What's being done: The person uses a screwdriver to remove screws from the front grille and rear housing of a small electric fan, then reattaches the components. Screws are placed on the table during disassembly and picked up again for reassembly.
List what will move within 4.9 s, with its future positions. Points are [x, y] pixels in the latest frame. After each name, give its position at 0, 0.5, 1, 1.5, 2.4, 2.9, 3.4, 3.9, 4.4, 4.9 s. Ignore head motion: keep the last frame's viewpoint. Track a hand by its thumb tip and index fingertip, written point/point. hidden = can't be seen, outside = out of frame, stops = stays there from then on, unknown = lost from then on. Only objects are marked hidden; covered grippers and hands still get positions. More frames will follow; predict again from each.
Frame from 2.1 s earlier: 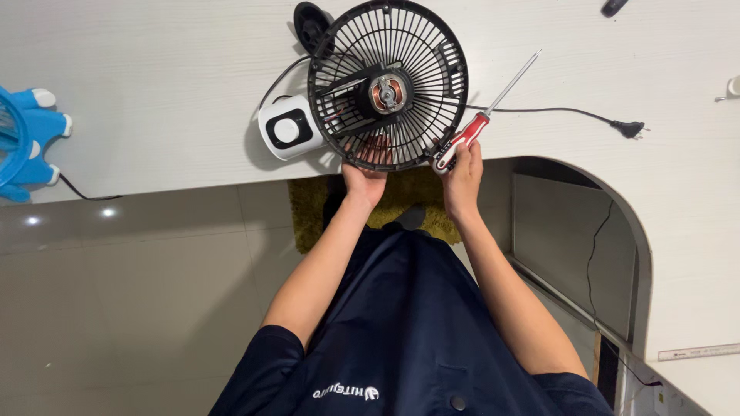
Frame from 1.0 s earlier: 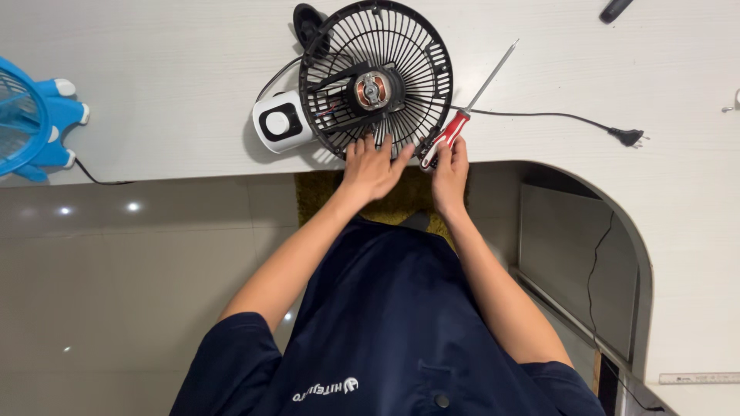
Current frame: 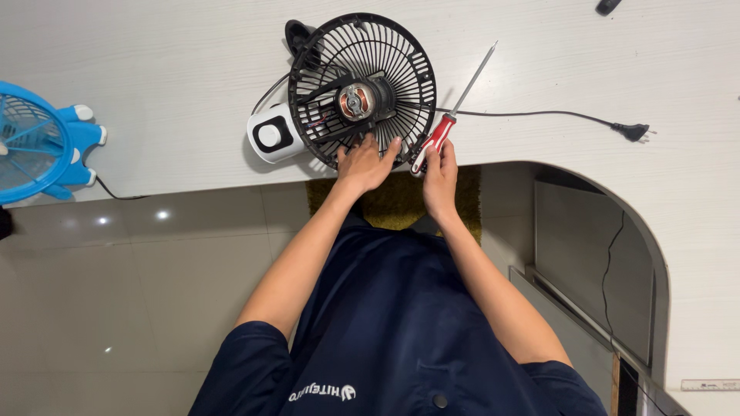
red and white flag-pattern screwdriver: [449, 118] [447, 117] [461, 118] [552, 194] [724, 312] [735, 293] outside outside outside outside
left hand: [397, 142]/[370, 138] [397, 145]/[368, 134] [398, 186]/[388, 158] [450, 189]/[495, 194] [709, 277]/[712, 282] [715, 252]/[721, 247] outside outside outside outside
right hand: [432, 147]/[426, 143] [432, 146]/[427, 139] [440, 150]/[441, 142] [511, 204]/[503, 198] [698, 282]/[690, 282] [708, 285]/[707, 278] outside outside outside outside

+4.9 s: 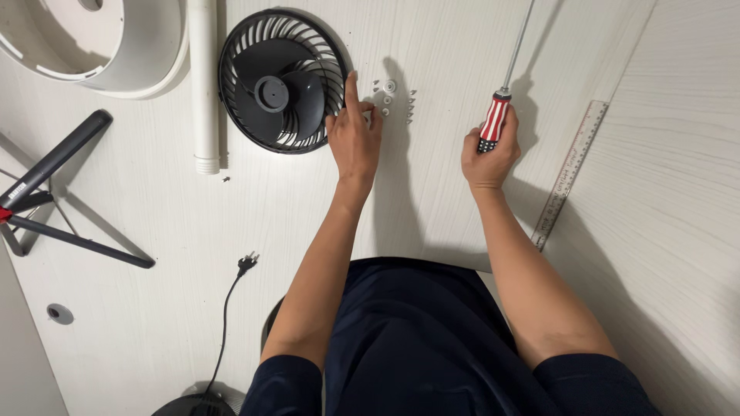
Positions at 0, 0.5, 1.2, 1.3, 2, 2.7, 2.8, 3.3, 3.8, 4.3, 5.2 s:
red and white flag-pattern screwdriver: [505, 87] [507, 85] [514, 78] [498, 108] [306, 393] outside outside outside outside outside outside
left hand: [373, 110]/[350, 75] [371, 101]/[344, 68] [332, 242]/[294, 225] [319, 264]/[285, 249] [251, 384]/[248, 365] outside outside outside outside/[218, 413] outside/[217, 413] outside
right hand: [481, 130]/[507, 102] [482, 130]/[508, 100] [488, 125]/[511, 96] [472, 152]/[497, 123] [335, 400]/[321, 382] outside outside outside outside outside outside

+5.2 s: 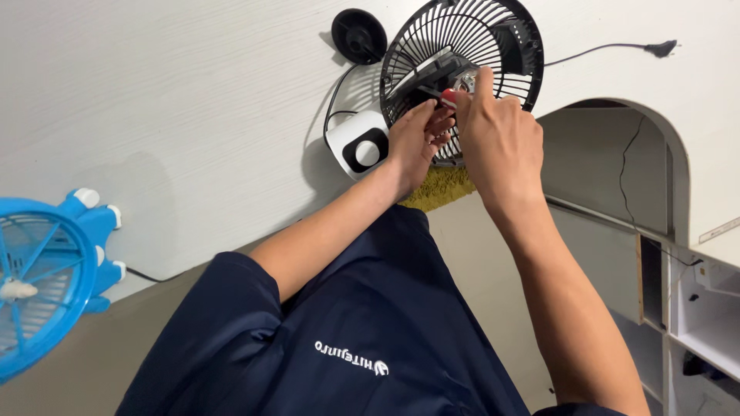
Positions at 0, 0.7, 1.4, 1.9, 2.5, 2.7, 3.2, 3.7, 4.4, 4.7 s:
red and white flag-pattern screwdriver: [451, 98] [448, 94] [454, 106] [445, 93] [469, 94] [468, 81] [466, 78] [473, 72] [473, 74] [467, 70]
left hand: [429, 105]/[441, 105] [440, 93]/[460, 102] [460, 135]/[453, 102] [438, 113]/[464, 50] [455, 104]/[494, 42] [456, 99]/[486, 36] [448, 99]/[469, 60] [453, 96]/[457, 68] [446, 93]/[454, 65] [447, 93]/[448, 62]
right hand: [457, 105]/[487, 86] [457, 114]/[460, 74] [454, 129]/[475, 96] [453, 117]/[461, 75] [465, 100]/[468, 61] [461, 93]/[467, 56] [464, 91]/[468, 51] [459, 90]/[459, 67] [458, 91]/[462, 57] [462, 83]/[465, 39]

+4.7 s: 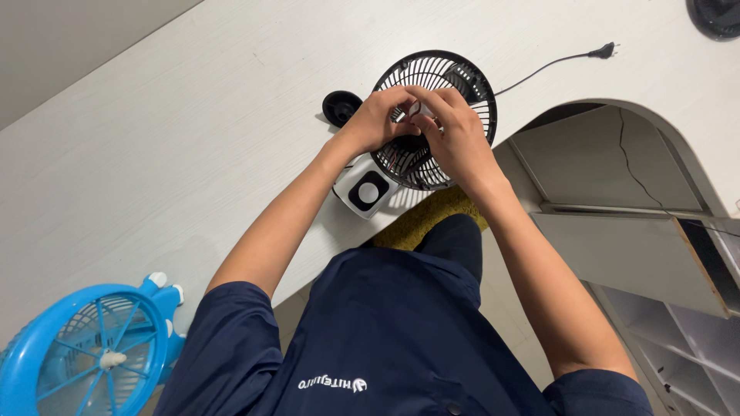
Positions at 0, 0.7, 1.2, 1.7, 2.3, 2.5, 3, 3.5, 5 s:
red and white flag-pattern screwdriver: [417, 110] [414, 110] [413, 115] [414, 117] [413, 119] [416, 117] [409, 121] [403, 121] hidden
left hand: [419, 133]/[412, 110] [410, 131]/[405, 112] [412, 131]/[416, 115] [413, 132]/[410, 118] [420, 135]/[421, 123] [422, 136]/[427, 116] [418, 140]/[419, 123] [415, 137]/[414, 121] [417, 125]/[401, 125]
right hand: [418, 120]/[408, 90] [415, 121]/[412, 84] [417, 120]/[407, 95] [411, 117]/[408, 96] [416, 104]/[426, 97] [424, 111]/[432, 86] [417, 113]/[418, 91] [410, 113]/[421, 91] [401, 131]/[409, 108]

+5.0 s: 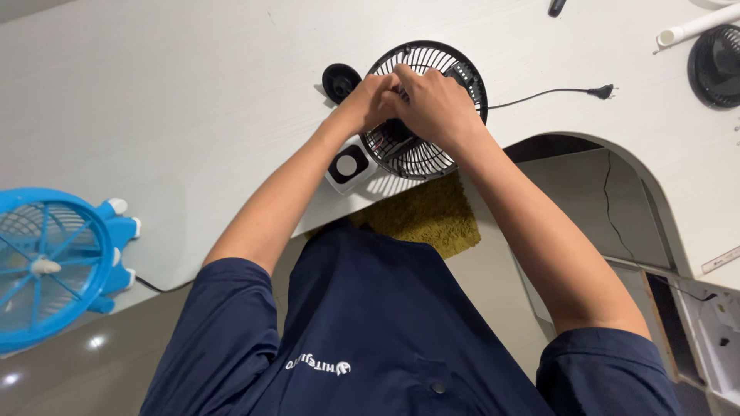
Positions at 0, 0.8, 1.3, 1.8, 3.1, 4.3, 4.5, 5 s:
right hand: [387, 102]/[400, 84] [414, 105]/[388, 67] [405, 98]/[396, 73] [409, 104]/[400, 71] [395, 96]/[416, 95] [405, 110]/[411, 90] [407, 111]/[404, 79] [405, 99]/[415, 101]

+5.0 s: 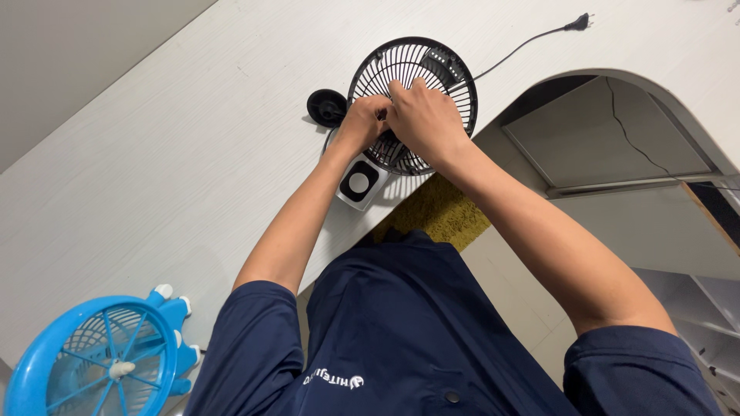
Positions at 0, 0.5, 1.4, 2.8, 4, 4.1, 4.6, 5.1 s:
red and white flag-pattern screwdriver: hidden hidden [479, 160] [629, 180] outside outside outside [703, 82]
small silver screw: hidden hidden [398, 145] [609, 101] [727, 4] [727, 4] [728, 2] hidden
left hand: [389, 117]/[387, 114] [396, 136]/[390, 118] [397, 150]/[397, 144] [608, 100]/[602, 101] [723, 9]/[722, 7] [724, 9]/[722, 6] [726, 6]/[720, 5] [671, 46]/[665, 47]
right hand: [394, 103]/[405, 101] [406, 103]/[417, 98] [535, 165]/[521, 153] [633, 193]/[618, 197] outside outside outside/[733, 90] [713, 96]/[694, 102]

